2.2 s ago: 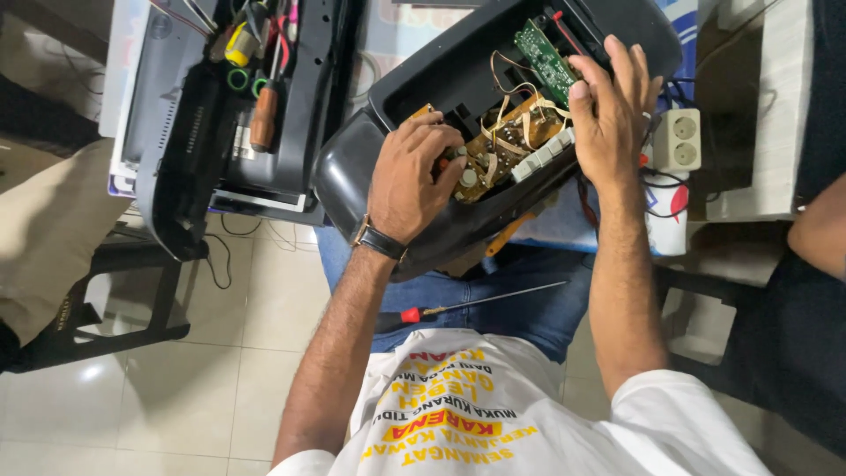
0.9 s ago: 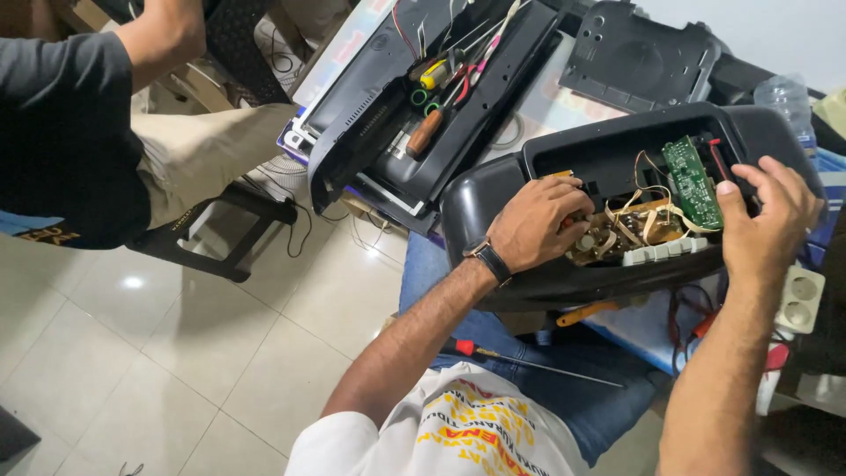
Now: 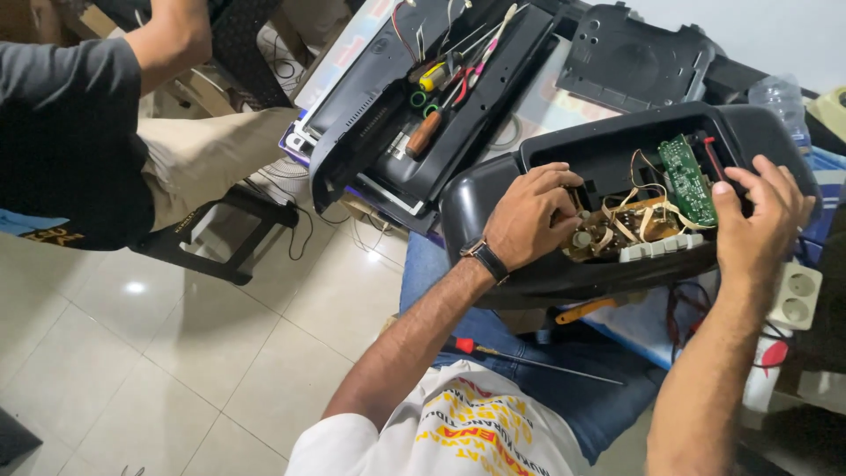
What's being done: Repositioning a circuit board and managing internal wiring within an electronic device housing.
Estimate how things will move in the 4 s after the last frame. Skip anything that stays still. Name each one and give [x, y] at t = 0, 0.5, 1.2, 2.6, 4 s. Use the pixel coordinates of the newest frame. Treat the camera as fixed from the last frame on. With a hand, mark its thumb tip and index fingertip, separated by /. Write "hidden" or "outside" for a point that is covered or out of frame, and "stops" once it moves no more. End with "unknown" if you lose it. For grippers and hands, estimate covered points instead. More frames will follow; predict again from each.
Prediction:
long screwdriver with red and black handle: [505, 356] [505, 356] [505, 356] [584, 378] [737, 317]
left hand: [577, 223]/[564, 221] [571, 222]/[572, 219] [578, 215]/[566, 222] [601, 245]/[600, 214] [630, 275]/[634, 248]
right hand: [721, 189]/[727, 174] [724, 188]/[727, 174] [735, 188]/[738, 174] [550, 382]/[552, 369] [731, 311]/[733, 293]

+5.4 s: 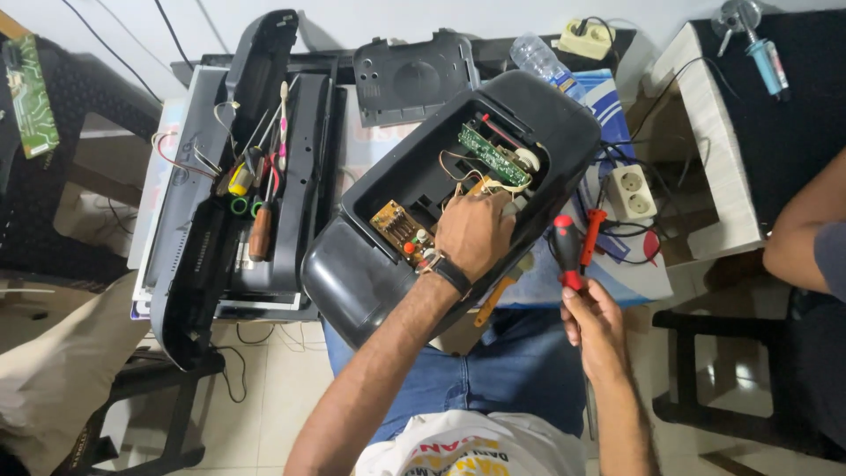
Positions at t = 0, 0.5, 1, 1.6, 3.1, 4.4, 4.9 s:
long screwdriver with red and black handle: [576, 294] [573, 296] [586, 287] [573, 281] [515, 301] stops
grey plastic button key: hidden hidden [444, 172] [436, 173] [443, 176] [458, 197] [488, 197]
left hand: [511, 224]/[503, 219] [512, 211]/[511, 204] [425, 157]/[429, 164] [411, 158]/[422, 159] [438, 165]/[439, 168] [421, 162]/[434, 179] [472, 207]/[472, 200]
right hand: [566, 289]/[564, 280] [563, 285]/[561, 277] [574, 291]/[593, 269] [576, 237]/[585, 213] [503, 208]/[498, 207] [472, 207]/[480, 180] [498, 202]/[520, 188]

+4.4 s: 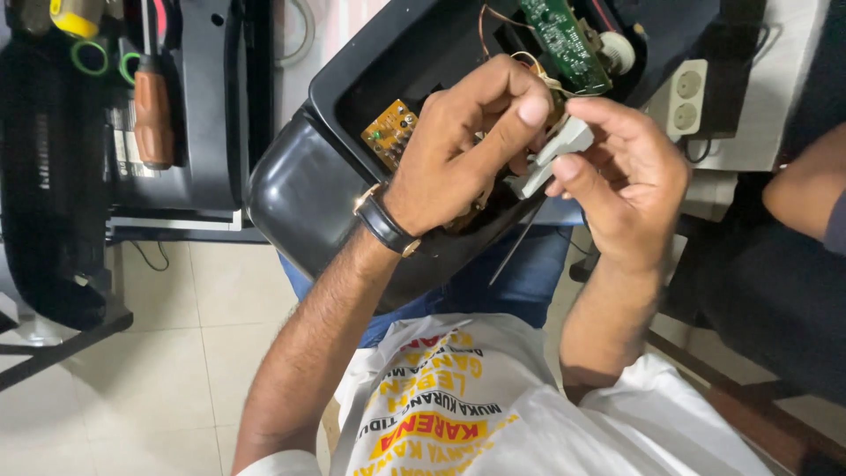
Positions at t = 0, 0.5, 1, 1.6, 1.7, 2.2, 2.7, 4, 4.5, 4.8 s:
grey plastic button key: [556, 153] [600, 158] [581, 186] [577, 189] [574, 192] [577, 198] [571, 189] [565, 173] [552, 143] [558, 150]
left hand: [538, 104]/[535, 126] [581, 183]/[579, 165] [585, 215]/[604, 175] [576, 201]/[590, 172] [576, 199]/[587, 171] [582, 213]/[585, 176] [577, 204]/[572, 165] [554, 162]/[582, 148] [538, 146]/[561, 122] [560, 156]/[563, 131]
right hand: [556, 158]/[575, 106] [612, 167]/[641, 138] [587, 191]/[596, 156] [615, 150]/[619, 137] [611, 143]/[618, 135] [612, 149]/[614, 142] [615, 152]/[617, 145] [615, 154]/[617, 148] [613, 158]/[621, 145] [609, 158]/[622, 146]

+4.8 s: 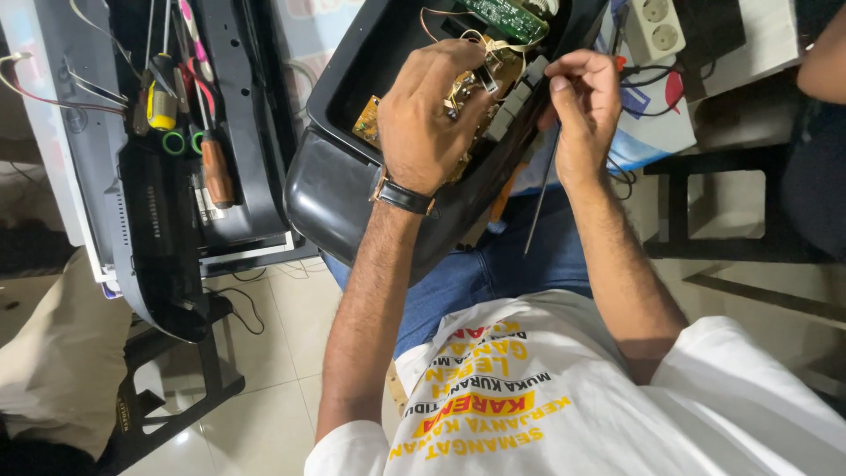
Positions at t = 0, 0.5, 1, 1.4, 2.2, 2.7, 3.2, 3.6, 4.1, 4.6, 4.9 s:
left hand: [492, 83]/[479, 58] [484, 83]/[484, 53] [489, 69]/[479, 50] [487, 66]/[481, 48] [483, 73]/[475, 56] stops
right hand: [558, 81]/[565, 66] [559, 83]/[566, 67] [545, 73]/[536, 56] [541, 77]/[534, 63] [527, 131]/[514, 94] [522, 148]/[499, 131] [508, 154]/[492, 135] [498, 159]/[495, 139] [494, 75]/[543, 133] [504, 62]/[526, 127] [493, 86]/[488, 81]

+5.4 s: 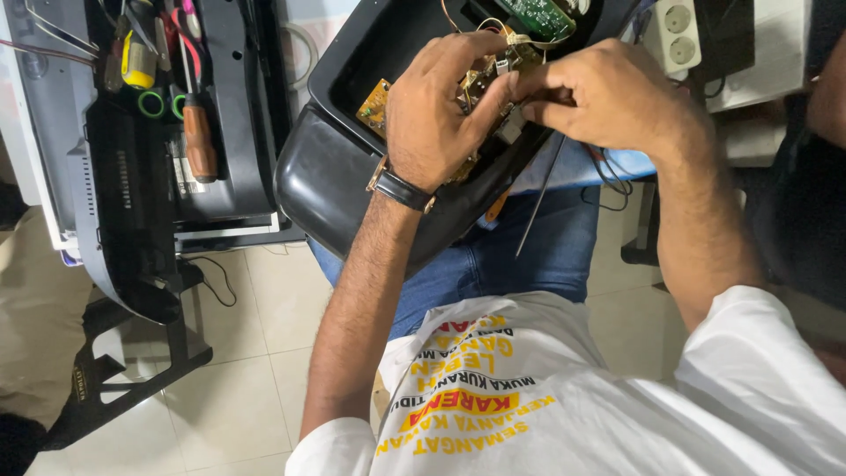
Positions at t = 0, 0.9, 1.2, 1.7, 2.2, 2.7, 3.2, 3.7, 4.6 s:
grey plastic button key: [502, 63] [505, 67] [502, 66] [498, 64] [499, 60] [495, 52] stops
grey plastic button key: hidden [527, 109] [528, 108] [539, 113] [543, 125] [540, 125] [539, 127] hidden hidden
left hand: [510, 72]/[503, 48] [511, 74]/[502, 49] [507, 75]/[500, 47] [507, 70]/[498, 45] [500, 62]/[498, 45] [487, 52]/[490, 34] [488, 47]/[488, 32] [489, 42]/[489, 29] [493, 48]/[490, 29]
right hand: [532, 110]/[537, 101] [524, 124]/[524, 115] [535, 109]/[569, 115] [549, 118]/[536, 99] [550, 129]/[542, 109] [541, 126]/[543, 109] [535, 113]/[543, 118] [530, 122]/[542, 113] [546, 118]/[565, 124]

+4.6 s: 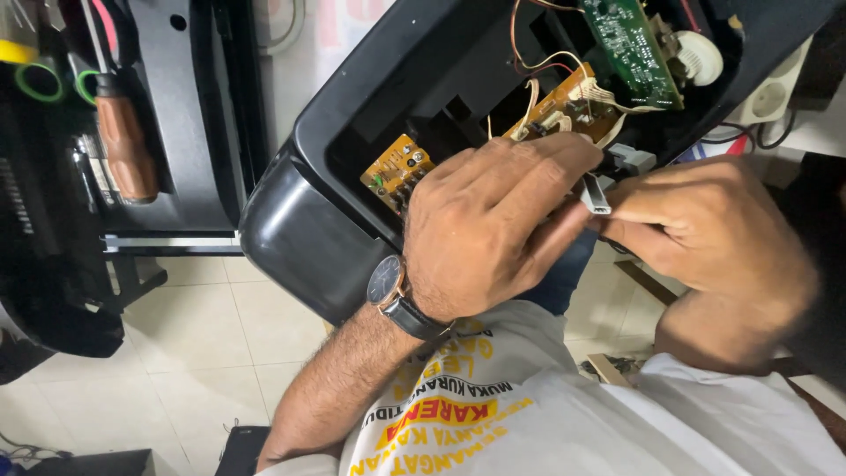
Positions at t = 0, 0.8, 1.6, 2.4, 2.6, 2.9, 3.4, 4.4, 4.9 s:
grey plastic button key: [595, 194] [595, 194] [589, 199] [592, 195] [593, 193] [590, 193] [593, 194] [575, 226] [592, 230]
left hand: [589, 200]/[591, 155] [594, 201]/[590, 156] [589, 207]/[586, 164] [585, 199]/[585, 161] [587, 200]/[584, 157] [583, 199]/[581, 151] [590, 198]/[580, 163] [584, 238]/[604, 202] [595, 291]/[618, 246]
right hand: [603, 211]/[624, 227] [609, 202]/[596, 175] [605, 209]/[610, 191] [598, 215]/[604, 179] [613, 181]/[611, 159] [625, 178]/[596, 153] [641, 166]/[641, 138] [573, 245]/[626, 186] [585, 243]/[605, 190]

